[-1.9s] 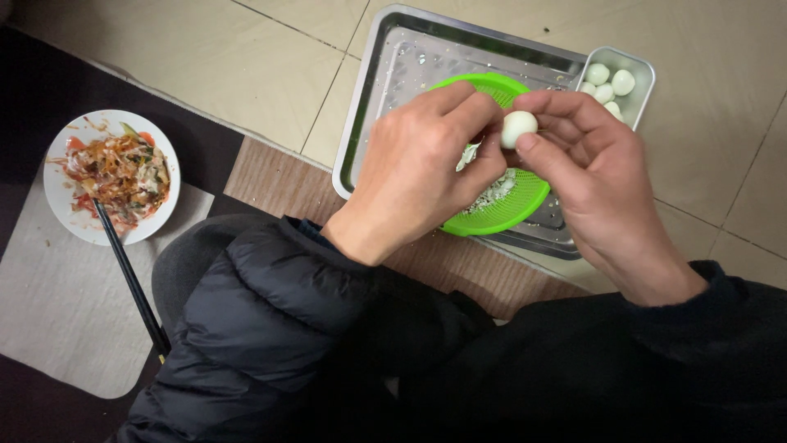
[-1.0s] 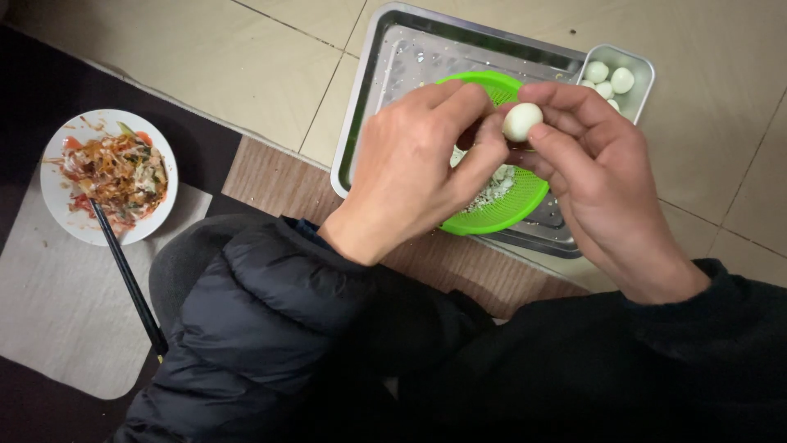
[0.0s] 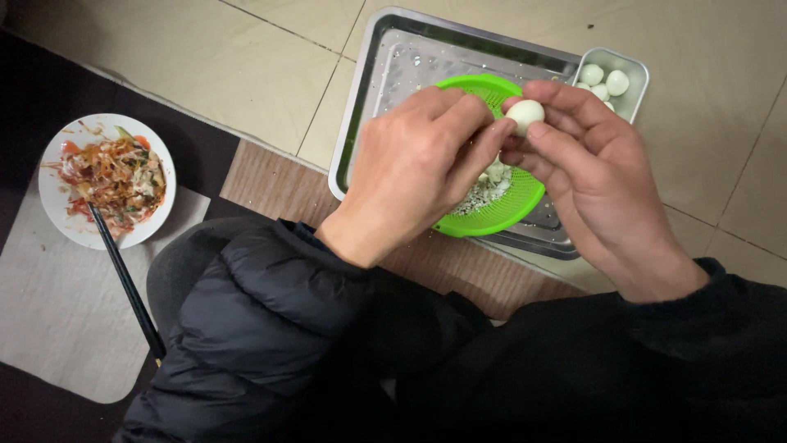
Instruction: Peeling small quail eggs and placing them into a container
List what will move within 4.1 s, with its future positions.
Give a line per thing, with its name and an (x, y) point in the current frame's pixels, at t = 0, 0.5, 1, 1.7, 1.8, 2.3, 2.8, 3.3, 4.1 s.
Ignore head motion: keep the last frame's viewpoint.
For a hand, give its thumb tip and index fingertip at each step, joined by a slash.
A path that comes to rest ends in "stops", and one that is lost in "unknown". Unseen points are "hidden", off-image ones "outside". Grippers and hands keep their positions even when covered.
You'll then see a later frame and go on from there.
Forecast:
peeled white quail egg: (525, 117) (572, 93) (559, 97) (557, 109) (554, 110) (554, 112) (557, 105) (528, 128) (528, 130)
left hand: (502, 124)/(481, 136) (504, 166)/(503, 161) (489, 162)/(548, 93) (527, 158)/(555, 72) (507, 166)/(549, 89) (519, 167)/(534, 87) (524, 153)/(518, 139) (502, 134)/(508, 122) (490, 139)/(510, 111)
right hand: (536, 134)/(526, 91) (577, 114)/(577, 68) (567, 115)/(561, 75) (552, 120)/(532, 85) (554, 135)/(548, 84) (570, 117)/(564, 85) (581, 105)/(554, 72) (546, 134)/(521, 88) (551, 135)/(519, 93)

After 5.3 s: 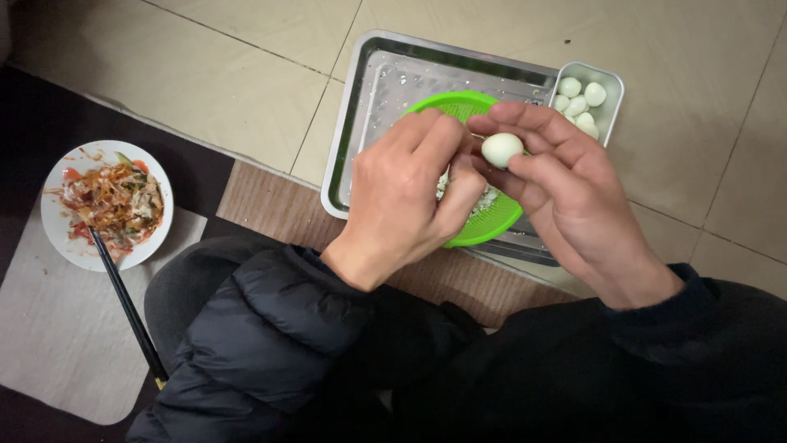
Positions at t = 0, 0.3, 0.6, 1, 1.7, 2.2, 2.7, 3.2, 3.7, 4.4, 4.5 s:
peeled white quail egg: (502, 150) (504, 150) (518, 132) (525, 126) (503, 148) (504, 155) (505, 142) (499, 141) stops
left hand: (464, 159)/(460, 158) (463, 161)/(513, 100) (474, 140)/(475, 129) (478, 142)/(451, 166) (511, 171)/(495, 120) (478, 138)/(481, 143) (481, 155)/(480, 147) (477, 160)/(472, 154) (468, 160)/(463, 158) (477, 158)/(473, 149) (477, 158)/(473, 149)
right hand: (514, 159)/(492, 114) (512, 176)/(500, 106) (530, 142)/(513, 100) (552, 114)/(503, 120) (525, 129)/(488, 157) (525, 136)/(489, 163) (527, 128)/(486, 148) (521, 137)/(496, 132) (519, 131)/(477, 146) (522, 133)/(489, 128) (521, 133)/(491, 127)

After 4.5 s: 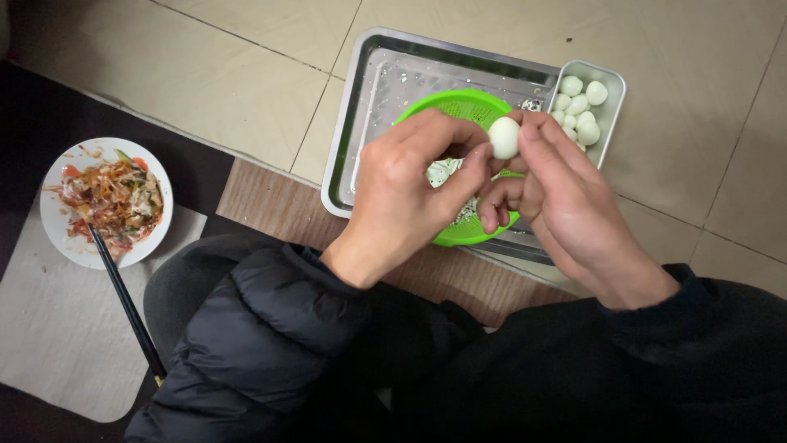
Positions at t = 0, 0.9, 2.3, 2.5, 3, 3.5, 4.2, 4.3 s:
peeled white quail egg: (504, 138) (502, 138) (697, 44) (640, 79) (509, 142) (482, 144) (487, 146) (487, 149)
left hand: (482, 156)/(478, 147) (483, 157)/(477, 153) (441, 148)/(462, 140) (432, 164)/(468, 137) (475, 156)/(479, 145) (481, 172)/(479, 130) (485, 168)/(487, 129) (487, 169)/(490, 121)
right hand: (527, 132)/(496, 126) (525, 135)/(499, 127) (750, 21)/(676, 39) (662, 76)/(643, 64) (532, 119)/(499, 139) (507, 157)/(492, 153) (517, 143)/(506, 155) (531, 127)/(522, 170)

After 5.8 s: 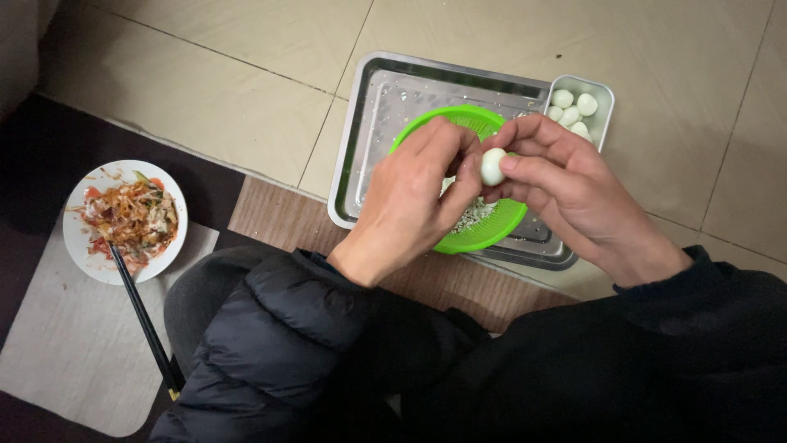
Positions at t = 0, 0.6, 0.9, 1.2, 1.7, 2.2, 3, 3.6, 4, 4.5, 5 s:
peeled white quail egg: (493, 166) (501, 167) (498, 157) (498, 149) (492, 165) (491, 160) (493, 174) (499, 167) (494, 152) (488, 170) (499, 167)
left hand: (475, 166)/(467, 162) (444, 134)/(442, 133) (443, 135)/(442, 141) (473, 164)/(476, 147) (468, 165)/(469, 155) (476, 158)/(475, 139) (464, 147)/(457, 139) (450, 130)/(446, 127) (482, 171)/(484, 143) (474, 158)/(466, 157) (453, 139)/(448, 134)
right hand: (506, 163)/(493, 145) (526, 160)/(501, 147) (523, 158)/(496, 138) (514, 155)/(490, 120) (498, 172)/(479, 146) (505, 163)/(488, 141) (511, 177)/(481, 149) (513, 170)/(487, 146) (516, 151)/(491, 133) (502, 167)/(480, 150) (511, 184)/(488, 146)

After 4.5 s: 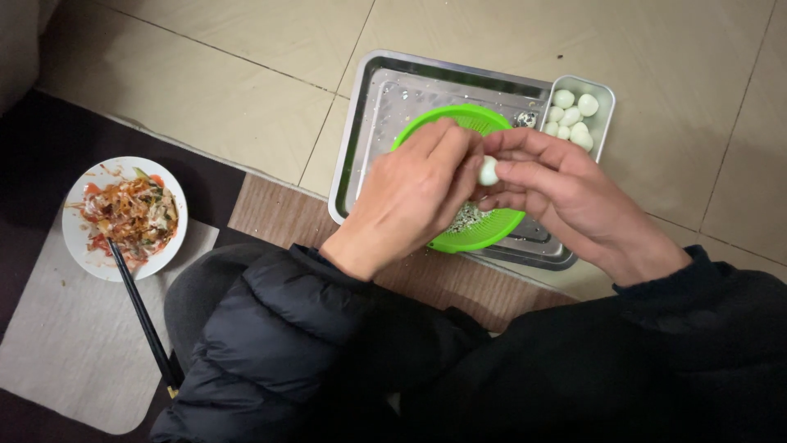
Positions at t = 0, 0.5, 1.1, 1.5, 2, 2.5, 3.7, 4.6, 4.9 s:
peeled white quail egg: (487, 170) (499, 167) (504, 147) (510, 143) (501, 153) (496, 159) (492, 162) (608, 114) (575, 130)
left hand: (473, 158)/(466, 157) (453, 138)/(447, 134) (457, 138)/(447, 146) (450, 128)/(442, 138) (463, 145)/(467, 123) (474, 166)/(476, 158) (465, 147)/(455, 154) (438, 161)/(429, 163) (411, 173)/(433, 146)
right hand: (501, 168)/(480, 151) (510, 185)/(487, 146) (520, 150)/(510, 130) (533, 135)/(507, 122) (521, 155)/(499, 125) (507, 167)/(493, 132) (511, 166)/(491, 132) (618, 112)/(611, 87) (585, 131)/(572, 106)

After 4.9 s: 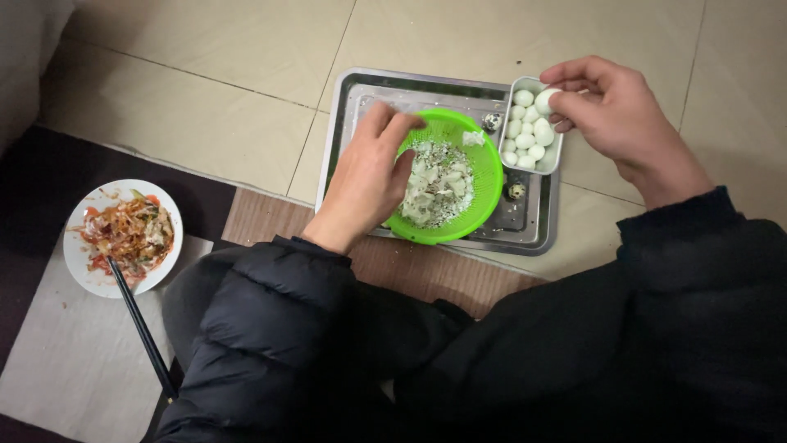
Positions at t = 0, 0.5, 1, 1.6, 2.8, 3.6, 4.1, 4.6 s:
peeled white quail egg: (547, 102) (556, 77) stops
speckled unpeeled quail egg: (515, 191) (515, 191) (515, 191) (515, 191) (515, 191) (515, 191) (506, 190) (538, 94)
left hand: (402, 155)/(420, 126) (406, 158)/(407, 151) (408, 149)/(416, 134) (415, 158)/(411, 160) (404, 165)/(417, 163) (408, 167)/(416, 165) (410, 166)/(418, 165) (413, 161)/(423, 159)
right hand: (557, 104)/(544, 85) (566, 94)/(568, 88) (551, 69)/(548, 71) (533, 223)/(528, 195) (543, 215)/(534, 171) (533, 232)/(526, 220) (509, 242)/(502, 220) (524, 177)/(521, 189)

